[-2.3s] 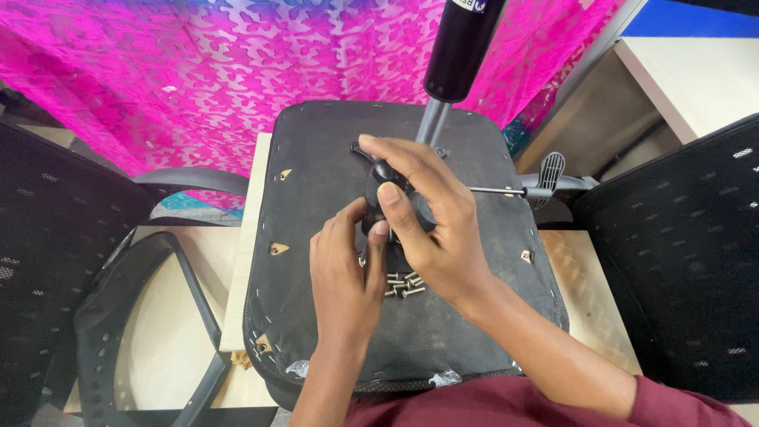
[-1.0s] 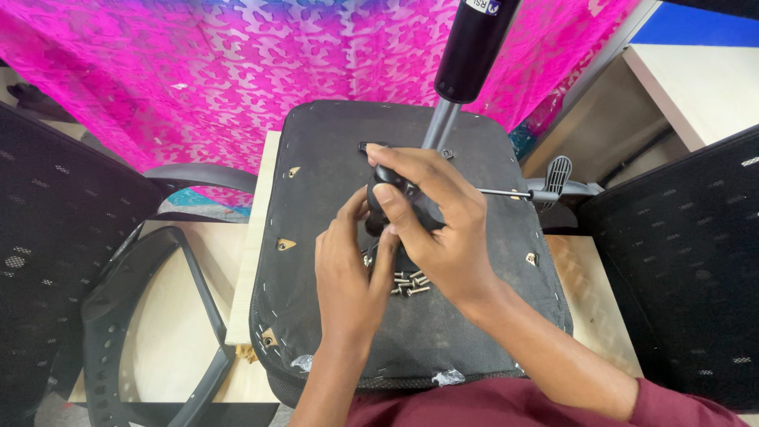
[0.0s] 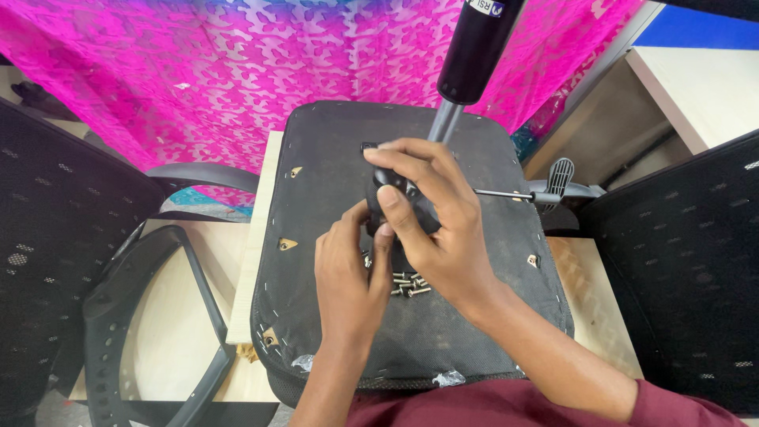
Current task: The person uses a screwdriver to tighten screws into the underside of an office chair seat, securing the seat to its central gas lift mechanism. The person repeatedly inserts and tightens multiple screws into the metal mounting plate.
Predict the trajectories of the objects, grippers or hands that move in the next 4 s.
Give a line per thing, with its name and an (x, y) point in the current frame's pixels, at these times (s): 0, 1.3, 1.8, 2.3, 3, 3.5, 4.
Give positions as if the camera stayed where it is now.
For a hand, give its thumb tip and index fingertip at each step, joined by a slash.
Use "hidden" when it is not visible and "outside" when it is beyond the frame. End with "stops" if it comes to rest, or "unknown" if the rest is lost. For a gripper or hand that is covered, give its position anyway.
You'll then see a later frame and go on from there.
right hand: (379, 189)/(372, 150) (383, 190)/(373, 157) (364, 191)/(365, 154) (364, 193)/(369, 160) (365, 189)/(366, 155) (365, 196)/(368, 165) (387, 189)/(372, 155)

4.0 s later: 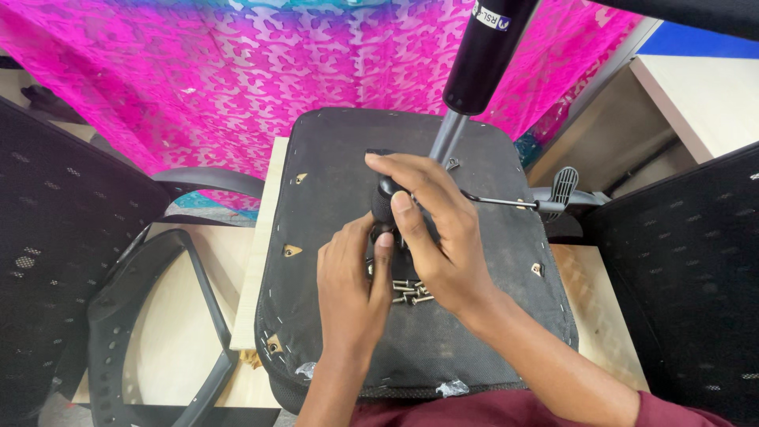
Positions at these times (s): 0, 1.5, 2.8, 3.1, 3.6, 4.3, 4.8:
right hand: (396, 201)/(381, 168) (392, 205)/(380, 174) (375, 203)/(373, 168) (386, 205)/(376, 173) (375, 203)/(371, 172) (389, 203)/(377, 175) (382, 210)/(373, 180)

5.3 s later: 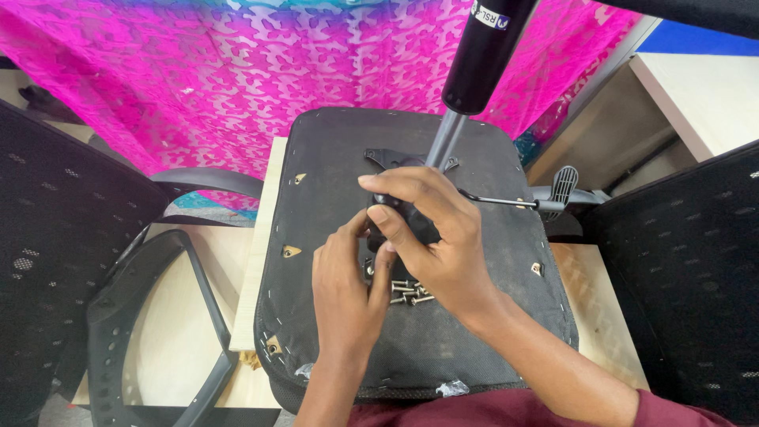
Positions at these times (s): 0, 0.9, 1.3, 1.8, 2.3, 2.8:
right hand: (369, 209)/(366, 180) (364, 215)/(365, 182) (359, 220)/(360, 184) (359, 226)/(362, 193) (375, 215)/(364, 189) (376, 214)/(361, 185)

